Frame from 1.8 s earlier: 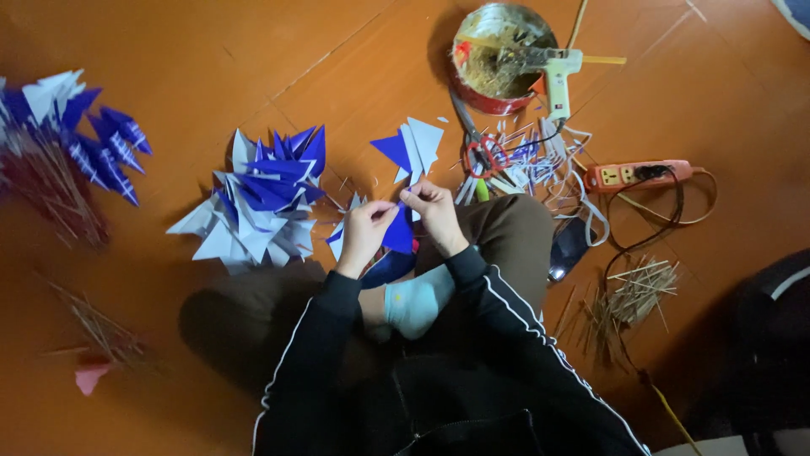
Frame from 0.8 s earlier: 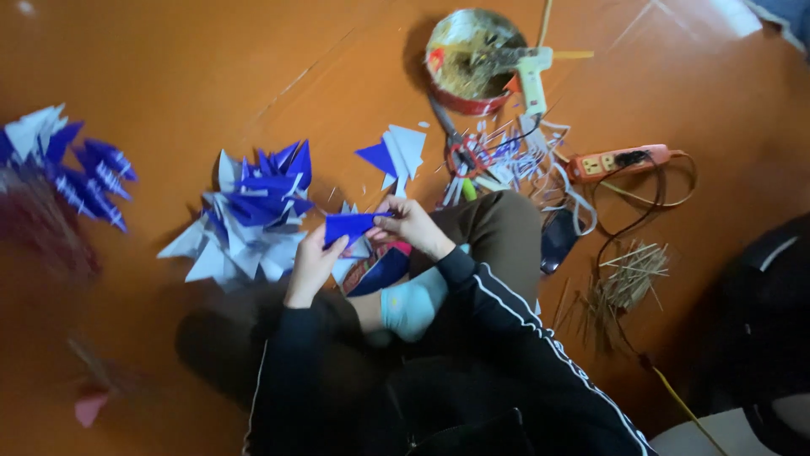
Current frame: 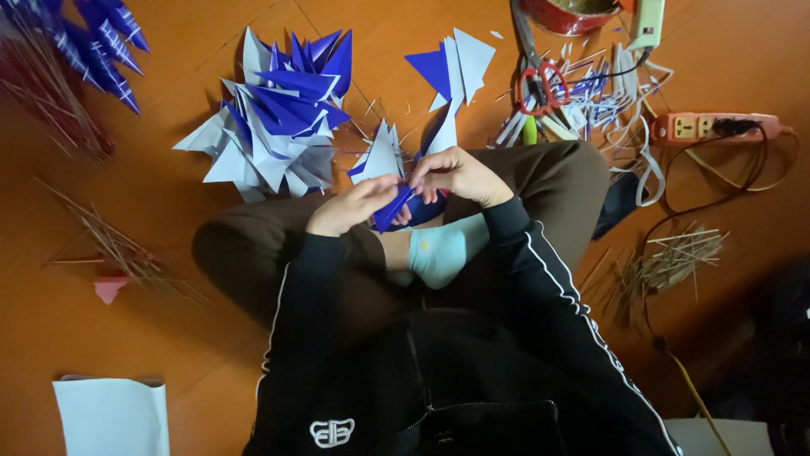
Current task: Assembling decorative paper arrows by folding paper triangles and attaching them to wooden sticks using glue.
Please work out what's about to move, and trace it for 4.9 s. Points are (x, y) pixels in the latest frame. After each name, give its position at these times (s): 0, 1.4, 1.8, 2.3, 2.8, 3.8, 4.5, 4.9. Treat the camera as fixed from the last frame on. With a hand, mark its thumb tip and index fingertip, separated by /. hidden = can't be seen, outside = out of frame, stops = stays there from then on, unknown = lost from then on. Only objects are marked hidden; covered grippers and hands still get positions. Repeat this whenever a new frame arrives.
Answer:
blue and white paper triangle: (394, 208) (401, 197) (399, 194) (405, 182) (405, 173) (389, 140) (398, 136) (370, 110)
left hand: (400, 189)/(406, 188) (414, 175)/(417, 199) (404, 171)/(410, 192) (403, 179)/(402, 178) (401, 170)/(399, 170) (376, 144)/(381, 142) (385, 152)/(384, 145) (360, 126)/(355, 121)
right hand: (421, 182)/(413, 185) (403, 158)/(407, 166) (408, 152)/(410, 159) (413, 142)/(420, 153) (408, 136)/(415, 151) (388, 171)/(399, 171) (402, 158)/(410, 135) (409, 120)/(406, 102)

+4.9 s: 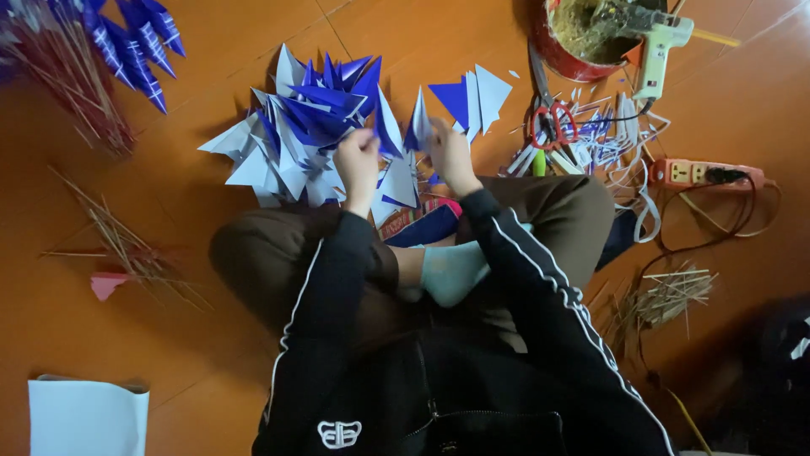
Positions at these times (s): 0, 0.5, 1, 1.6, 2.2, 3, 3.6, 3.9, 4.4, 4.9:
blue and white paper triangle: (387, 127) (383, 90) stops
blue and white paper triangle: (456, 155) (444, 162) (458, 165) (384, 182) (383, 226) (392, 220) (410, 205) (400, 184) (378, 184) (370, 193)
left hand: (380, 140)/(376, 135) (388, 131)/(389, 126) (440, 176)/(439, 167) (374, 185)/(374, 190) (350, 218)/(368, 217) (364, 213)/(372, 219) (381, 190)/(378, 188) (378, 170)/(370, 166) (373, 173)/(372, 173) (366, 166)/(365, 164)
right hand: (427, 139)/(425, 122) (439, 158)/(444, 151) (468, 134)/(454, 147) (419, 167)/(420, 164) (424, 184)/(419, 190) (426, 184)/(418, 188) (428, 170)/(410, 151) (402, 188)/(398, 189) (385, 193)/(394, 204) (382, 196)/(392, 210)

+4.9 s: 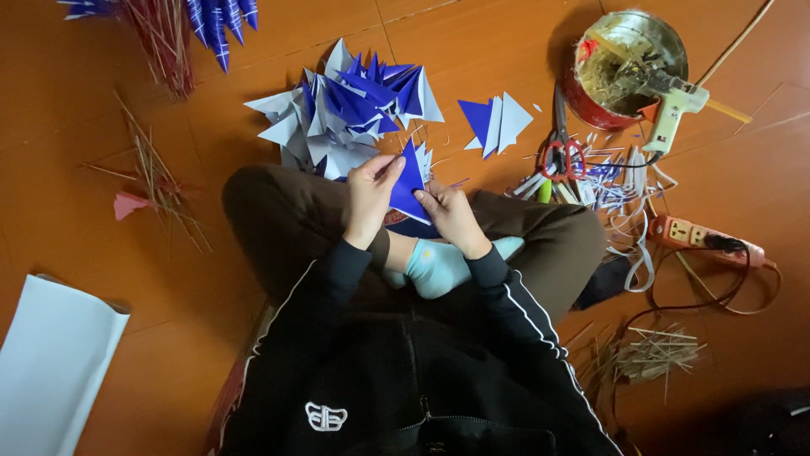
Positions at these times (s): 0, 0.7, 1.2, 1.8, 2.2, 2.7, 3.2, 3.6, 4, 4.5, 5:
blue and white paper triangle: (408, 185) (402, 180) (411, 183) (409, 192) (426, 219) (426, 225) (424, 214) (431, 206) (409, 186) (402, 224) (411, 208)
left hand: (405, 160)/(404, 159) (396, 157)/(395, 156) (411, 169)/(408, 163) (407, 168)/(405, 166) (429, 193)/(430, 189) (432, 196)/(432, 195) (424, 195)/(423, 193) (407, 204)/(411, 200) (408, 194)/(405, 188) (389, 240)/(407, 228) (416, 208)/(419, 216)
right hand: (413, 193)/(419, 209) (418, 187)/(413, 194) (417, 186)/(416, 184) (415, 192)/(416, 201) (431, 180)/(436, 187) (443, 176)/(445, 180) (434, 179)/(439, 184) (447, 169)/(454, 180) (435, 184)/(439, 184) (439, 207)/(434, 213) (431, 188)/(425, 179)

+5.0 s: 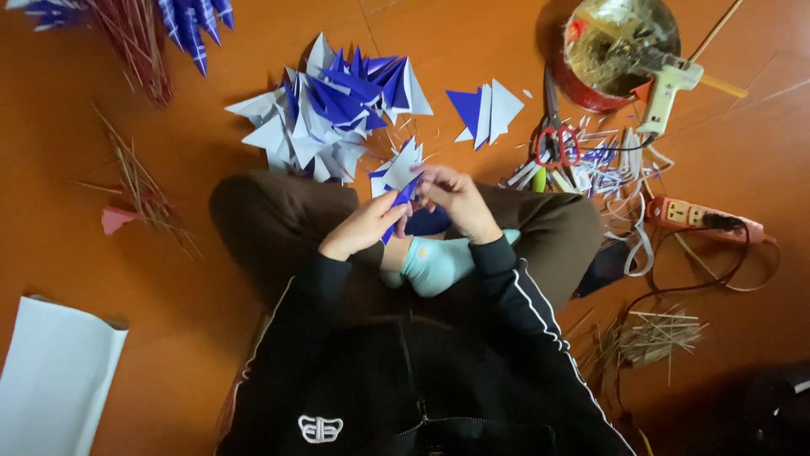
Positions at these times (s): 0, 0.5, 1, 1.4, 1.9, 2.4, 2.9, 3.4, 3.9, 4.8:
blue and white paper triangle: (400, 205) (418, 199) (409, 196) (408, 216) (434, 195) (387, 174) (386, 181) (361, 150) (346, 108) (346, 108)
blue and white paper triangle: (464, 106) (464, 106) (464, 106) (464, 106) (464, 106) (464, 106) (464, 106) (464, 106) (464, 106) (484, 90)
left hand: (406, 205)/(409, 213) (420, 201)/(419, 217) (408, 197)/(409, 217) (414, 197)/(413, 191) (397, 213)/(398, 207) (382, 171)/(378, 161) (379, 166)/(383, 164) (343, 151)/(340, 142) (335, 127)/(335, 123) (386, 152)/(384, 148)
right hand: (418, 185)/(412, 175) (420, 177)/(421, 186) (449, 152)/(421, 163) (416, 184)/(420, 192) (456, 154)/(461, 167) (400, 201)/(402, 171) (406, 199)/(405, 192) (442, 169)/(437, 163) (484, 123)/(493, 122) (495, 123)/(493, 119)

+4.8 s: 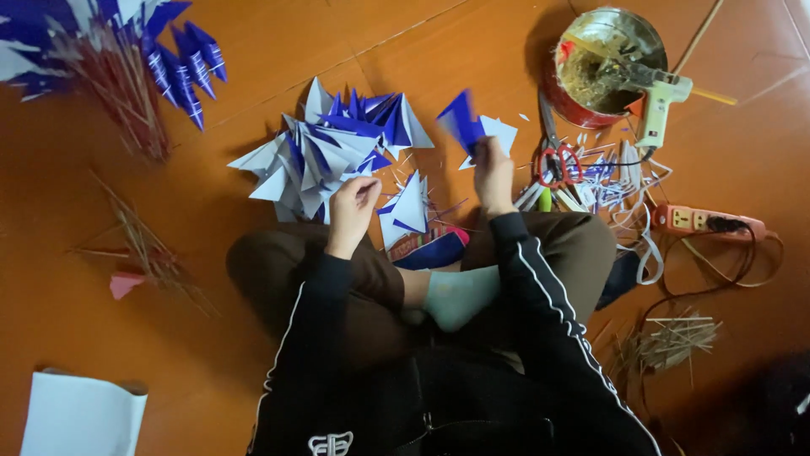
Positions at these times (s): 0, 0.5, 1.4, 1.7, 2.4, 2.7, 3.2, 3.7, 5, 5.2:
blue and white paper triangle: (462, 123) (386, 192) (385, 182) (385, 182) (384, 183) (383, 185) (383, 190) (387, 191) (376, 232) (383, 219)
left hand: (381, 185)/(379, 182) (388, 196)/(386, 187) (385, 194)/(383, 185) (383, 192)/(381, 187) (384, 193)/(381, 188) (384, 194)/(381, 187) (381, 194)/(379, 188) (352, 191)/(351, 192) (381, 209)/(381, 210) (371, 216)/(370, 211)
right hand: (480, 148)/(478, 144) (422, 186)/(416, 188) (415, 191)/(421, 164) (415, 189)/(423, 159) (418, 186)/(425, 170) (414, 191)/(416, 181) (416, 193)/(418, 186) (430, 180)/(430, 181) (389, 189)/(395, 197) (409, 174)/(413, 183)

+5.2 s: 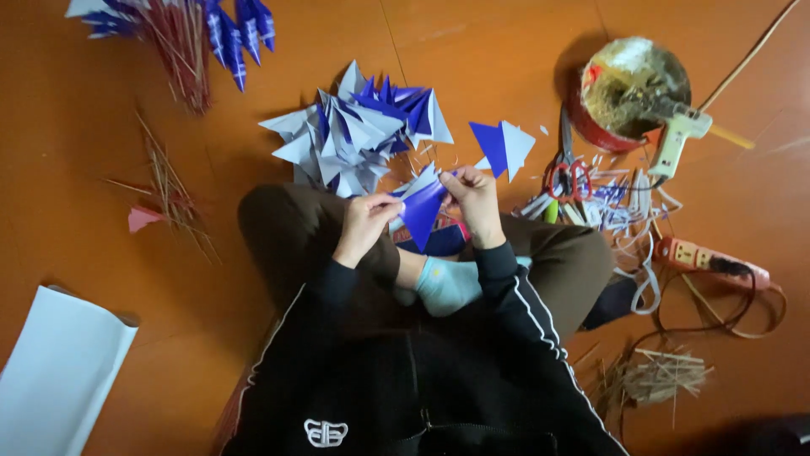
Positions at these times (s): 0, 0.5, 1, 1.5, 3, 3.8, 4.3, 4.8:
blue and white paper triangle: (423, 210) (401, 187) (393, 205) (397, 236) (411, 204) (422, 215) (401, 193) (392, 195)
left hand: (400, 208)/(399, 203) (396, 193)/(393, 186) (388, 204)/(397, 201) (413, 219)/(415, 230) (412, 206)/(413, 225) (409, 224)/(410, 220) (397, 190)/(391, 175) (389, 187)/(381, 178)
right hand: (444, 173)/(447, 183) (430, 183)/(431, 182) (430, 188)/(424, 187) (422, 209)/(415, 215) (425, 175)/(415, 190) (429, 176)/(435, 189) (406, 205)/(407, 183) (396, 222)/(393, 192)

